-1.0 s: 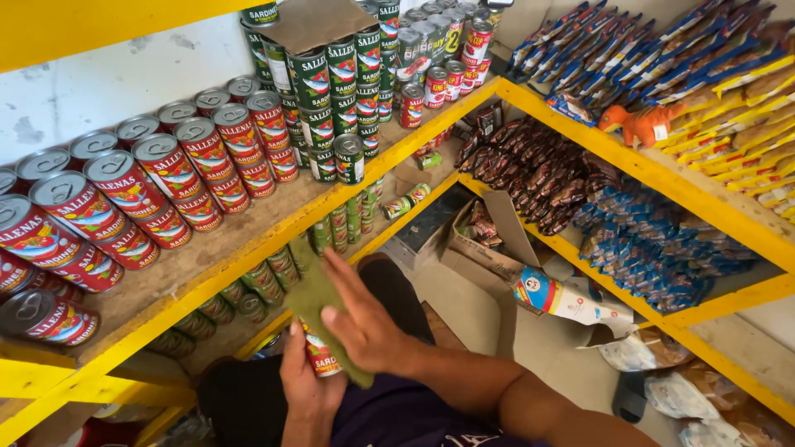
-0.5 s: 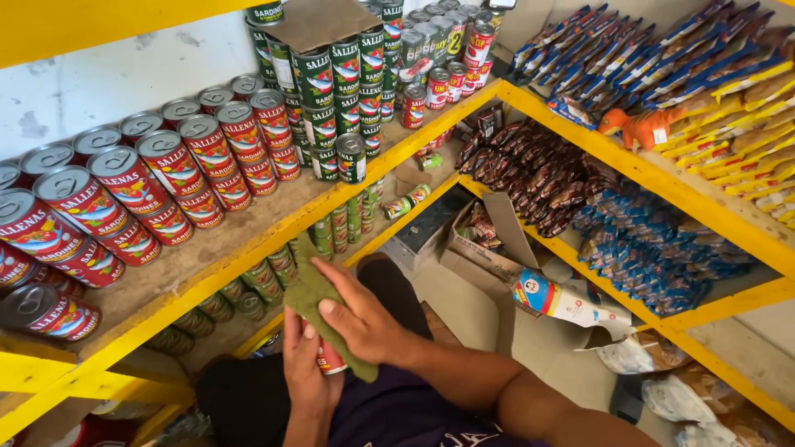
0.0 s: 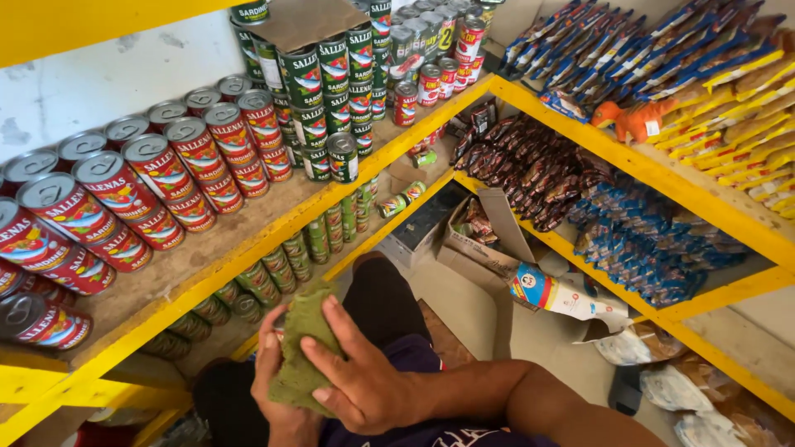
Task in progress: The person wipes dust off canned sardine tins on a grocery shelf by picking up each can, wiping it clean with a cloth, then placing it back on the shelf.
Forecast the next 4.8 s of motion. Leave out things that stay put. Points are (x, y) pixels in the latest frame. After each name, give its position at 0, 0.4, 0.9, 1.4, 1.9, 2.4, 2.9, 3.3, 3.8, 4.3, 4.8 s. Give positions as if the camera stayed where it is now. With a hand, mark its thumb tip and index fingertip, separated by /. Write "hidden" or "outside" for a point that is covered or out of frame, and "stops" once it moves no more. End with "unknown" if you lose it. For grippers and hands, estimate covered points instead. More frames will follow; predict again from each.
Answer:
red sardine can: (311, 358) (304, 361) (295, 366) (305, 355) (315, 345) (307, 358) (300, 370) (318, 357) (303, 350) (303, 357) (303, 364)
olive green cloth: (304, 348) (275, 323) (289, 328) (286, 328) (300, 289) (276, 342) (297, 330) (299, 314) (295, 307) (277, 348) (290, 350)
left hand: (265, 338)/(283, 307) (266, 345)/(269, 311) (254, 345)/(256, 312) (278, 345)/(272, 315) (284, 333)/(288, 296) (268, 346)/(273, 311) (269, 339)/(286, 309) (297, 342)/(288, 309) (279, 339)/(277, 302) (264, 358)/(285, 326) (285, 342)/(270, 320)
right hand: (322, 391)/(311, 342) (288, 345)/(266, 300) (288, 342)/(282, 283) (303, 355)/(288, 307) (304, 287)/(293, 256) (288, 373)/(268, 333) (308, 343)/(298, 297) (300, 319)/(289, 279) (299, 313)/(291, 265) (304, 376)/(284, 339) (291, 384)/(296, 304)

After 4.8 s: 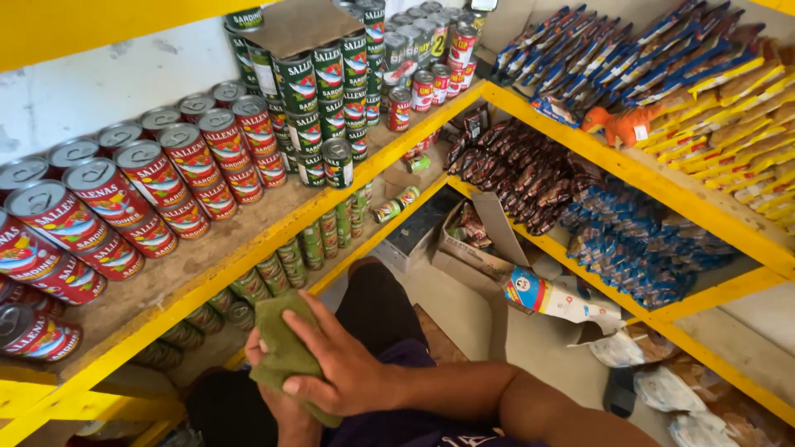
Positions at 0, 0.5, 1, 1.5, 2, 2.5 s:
red sardine can: (301, 365) (301, 372) (324, 342) (311, 347) (321, 345) (300, 325)
olive green cloth: (288, 350) (303, 337) (334, 313) (339, 325) (339, 319) (320, 328)
left hand: (282, 344)/(267, 322) (284, 335)/(293, 314) (297, 330)/(330, 321) (320, 342)/(312, 331) (301, 347)/(318, 330) (311, 353)/(307, 323)
right hand: (289, 384)/(293, 305) (300, 352)/(283, 312) (328, 318)/(310, 283) (327, 326)/(309, 294) (334, 311)/(318, 292) (317, 333)/(320, 269)

